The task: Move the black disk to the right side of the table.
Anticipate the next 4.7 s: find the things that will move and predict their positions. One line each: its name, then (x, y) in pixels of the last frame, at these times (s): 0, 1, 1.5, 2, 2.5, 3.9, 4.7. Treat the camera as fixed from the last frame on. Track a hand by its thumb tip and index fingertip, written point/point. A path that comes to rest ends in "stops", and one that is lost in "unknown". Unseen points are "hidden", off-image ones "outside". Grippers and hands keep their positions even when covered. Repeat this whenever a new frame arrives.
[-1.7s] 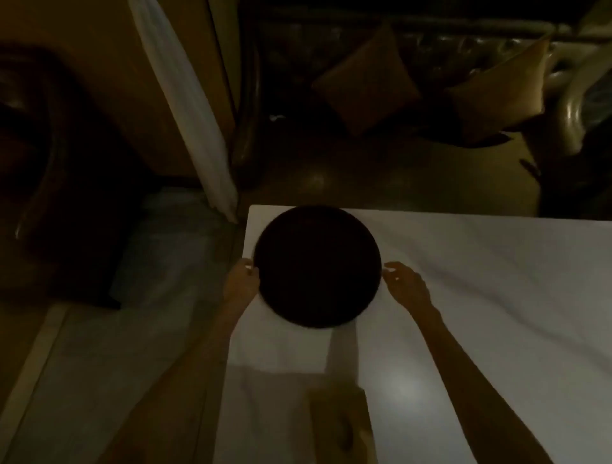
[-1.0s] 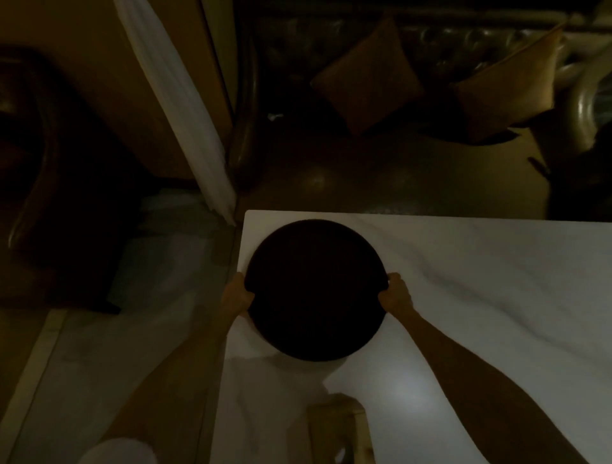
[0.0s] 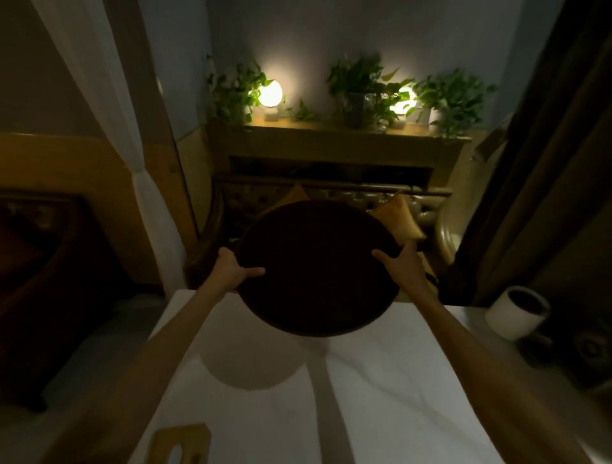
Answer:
round black tray: (318, 268) outside outside (591, 455) (550, 426) (553, 425) (564, 430)
left hand: (265, 268)/(235, 251) (423, 452)/(396, 426) (536, 427)/(504, 404) (517, 420)/(488, 401) (493, 396)/(474, 384) (491, 418)/(486, 400) (490, 409)/(476, 382)
right hand: (373, 249)/(396, 242) outside outside outside (604, 461)/outside outside outside

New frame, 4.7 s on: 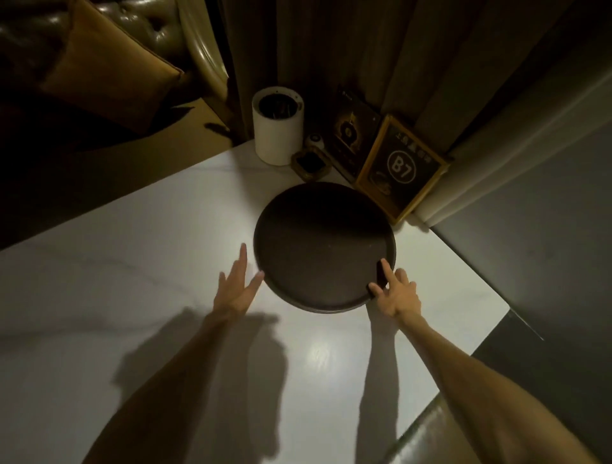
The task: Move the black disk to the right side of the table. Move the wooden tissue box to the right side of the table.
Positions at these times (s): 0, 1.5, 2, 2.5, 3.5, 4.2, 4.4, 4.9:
wooden tissue box: outside outside outside outside outside (344, 386) (381, 363) (454, 292)
left hand: (264, 270)/(245, 246) outside outside outside outside (313, 422)/(302, 390) (379, 369)/(354, 361) (490, 270)/(444, 276)
right hand: (372, 282)/(385, 262) outside outside outside outside/(140, 454) (376, 447)/(384, 391) (425, 390)/(419, 359) (482, 290)/(489, 286)

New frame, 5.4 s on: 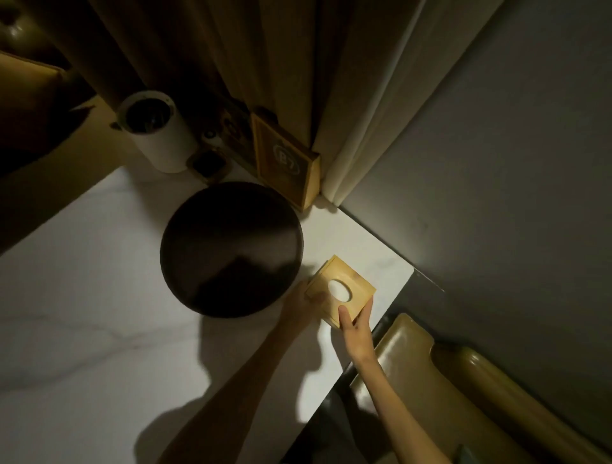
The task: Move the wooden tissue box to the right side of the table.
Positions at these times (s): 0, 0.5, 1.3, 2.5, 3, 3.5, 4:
wooden tissue box: (340, 292) (334, 294) (348, 236) (351, 226) (359, 230) (358, 230) (364, 228)
left hand: (333, 286)/(321, 282) (318, 340)/(316, 300) (342, 268)/(332, 238) (344, 250)/(335, 223) (350, 279)/(339, 251) (355, 261)/(345, 229) (352, 262)/(340, 242)
right hand: (342, 305)/(370, 291) (327, 322)/(352, 288) (344, 259)/(364, 229) (348, 248)/(366, 221) (354, 256)/(374, 228) stops

